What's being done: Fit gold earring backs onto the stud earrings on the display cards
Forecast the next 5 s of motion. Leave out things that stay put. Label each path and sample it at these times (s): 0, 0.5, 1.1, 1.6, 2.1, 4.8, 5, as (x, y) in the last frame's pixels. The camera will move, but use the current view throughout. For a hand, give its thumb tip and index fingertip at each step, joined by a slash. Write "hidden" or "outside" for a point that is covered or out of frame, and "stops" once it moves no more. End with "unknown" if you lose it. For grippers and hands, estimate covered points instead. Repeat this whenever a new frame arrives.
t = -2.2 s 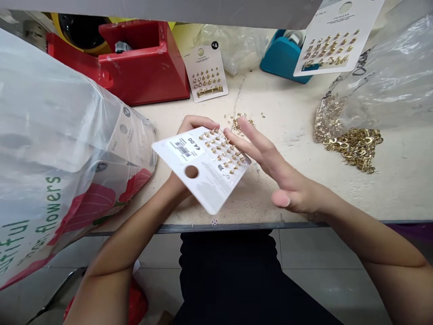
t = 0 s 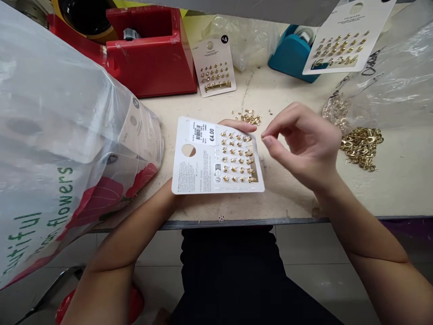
white earring display card: (216, 157) (224, 156) (239, 153) (257, 158) (260, 159) hidden (237, 130)
left hand: (236, 144)/(251, 133) (235, 141)/(240, 135) (255, 144)/(242, 146) (247, 144)/(242, 144) (250, 145)/(241, 143) unknown
right hand: (262, 138)/(266, 139) (256, 149)/(258, 150) (250, 141)/(252, 140) (246, 143)/(252, 144) (247, 142)/(253, 143) (262, 146)/(254, 137) (256, 151)/(253, 129)

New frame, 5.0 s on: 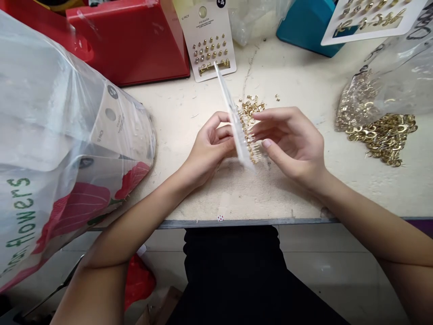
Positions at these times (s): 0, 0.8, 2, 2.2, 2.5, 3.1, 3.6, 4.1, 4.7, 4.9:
white earring display card: (235, 122) (253, 122) (214, 134) (215, 135) (216, 138) (224, 148) (223, 147) (224, 149) stops
left hand: (251, 133)/(242, 121) (250, 139)/(249, 118) (246, 134)/(253, 119) (247, 132)/(254, 121) (245, 132)/(254, 123) (254, 157)/(263, 143) (257, 151)/(266, 147) (256, 150)/(263, 149) (247, 150)/(255, 146) (254, 149)/(261, 151)
right hand: (258, 148)/(254, 121) (255, 146)/(244, 122) (308, 115)/(300, 121) (301, 122)/(299, 128) (301, 125)/(301, 129) (263, 149)/(265, 151) (261, 150)/(262, 152) (257, 150)/(256, 156) (263, 150)/(266, 155) (264, 149)/(265, 157)

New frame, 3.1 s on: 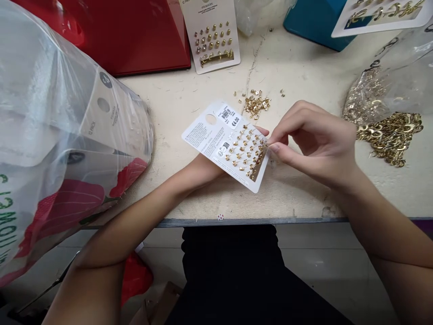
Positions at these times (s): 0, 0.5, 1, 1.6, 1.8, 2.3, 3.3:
white earring display card: (227, 144) (226, 144) (227, 145) (229, 146) (230, 146) (228, 144) (278, 14)
left hand: (259, 154)/(267, 140) (262, 148)/(271, 145) (261, 147)/(267, 146) (251, 147)/(258, 143) (259, 146)/(265, 149) (261, 137)/(258, 132) (217, 100)/(209, 108)
right hand: (268, 146)/(271, 148) (266, 148)/(268, 149) (262, 148)/(261, 153) (268, 147)/(271, 152) (269, 147)/(271, 155) (263, 167)/(267, 145) (283, 52)/outside

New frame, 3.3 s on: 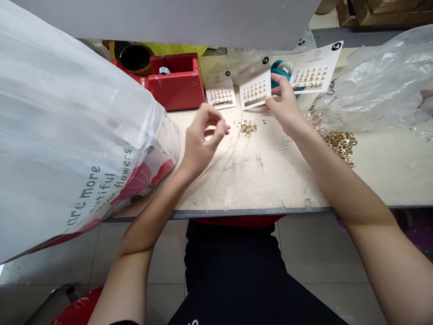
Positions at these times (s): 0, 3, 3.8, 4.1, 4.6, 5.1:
white earring display card: hidden (212, 164) (264, 132) (274, 118) (382, 64) (374, 58)
left hand: (224, 122)/(221, 125) (192, 142)/(190, 154) (252, 122)/(251, 124) (248, 113)/(246, 97) (301, 147)/(306, 144) (318, 140)/(324, 145)
right hand: (261, 100)/(266, 76) (263, 125)/(259, 121) (265, 118)/(252, 133) (286, 119)/(268, 109) (378, 90)/(385, 28) (394, 68)/(378, 42)

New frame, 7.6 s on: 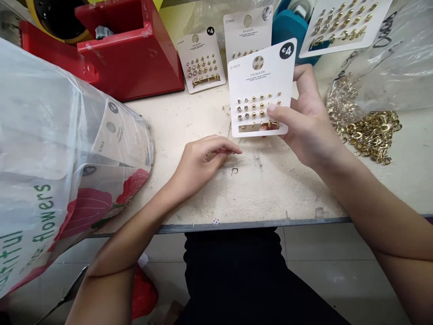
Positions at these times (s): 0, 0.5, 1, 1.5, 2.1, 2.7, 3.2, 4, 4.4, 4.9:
white earring display card: (261, 89) (262, 93) (259, 98) (257, 103) (252, 104) (250, 107) (217, 126) (178, 125) (192, 156) (199, 162)
small gold earring back: hidden hidden hidden hidden hidden hidden (263, 106) (263, 106) (263, 106) (254, 124)
left hand: (228, 151)/(241, 154) (225, 142)/(219, 139) (219, 134)/(221, 131) (219, 132)/(217, 134) (217, 131)/(213, 141) (226, 134)/(212, 135) (235, 138)/(218, 134) (221, 137)/(211, 128) (201, 141)/(228, 139) (216, 143)/(225, 139)
right hand: (262, 108)/(285, 89) (256, 116)/(281, 86) (253, 119)/(277, 90) (248, 140)/(270, 87) (247, 144)/(268, 106) (245, 152)/(262, 117) (243, 174)/(240, 136) (269, 100)/(261, 102) (269, 102)/(266, 107) (260, 122)/(260, 125)

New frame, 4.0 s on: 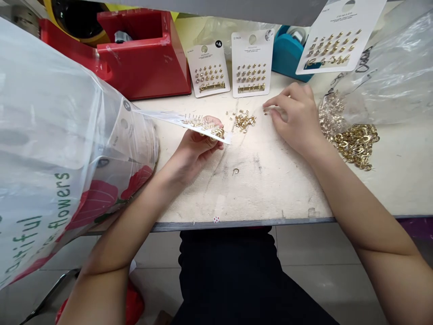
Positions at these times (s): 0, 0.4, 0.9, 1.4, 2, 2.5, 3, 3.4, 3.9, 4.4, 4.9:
white earring display card: (189, 125) (203, 153) (208, 159) (220, 170) (256, 168) (229, 167) (225, 168) (225, 168) (224, 168) (226, 169) (231, 169)
small gold earring back: (265, 113) (265, 113) (258, 128) (243, 142) (240, 146) stops
left hand: (229, 137)/(218, 130) (215, 138)/(234, 140) (226, 141)/(231, 140) (251, 152)/(234, 151) (244, 152)/(237, 138) (251, 158)/(239, 153) (246, 158)/(240, 151) (245, 152)/(230, 147) (245, 153)/(231, 152) (246, 153)/(226, 156) (246, 168)/(228, 157)
right hand: (269, 108)/(261, 110) (269, 110)/(266, 114) (260, 127)/(261, 130) (248, 147)/(252, 148) (242, 145)/(247, 145) (235, 153)/(242, 150) (238, 153)/(243, 151) (239, 151)/(243, 149) (241, 150)/(244, 150) (241, 151)/(245, 152) (241, 151)/(243, 155)

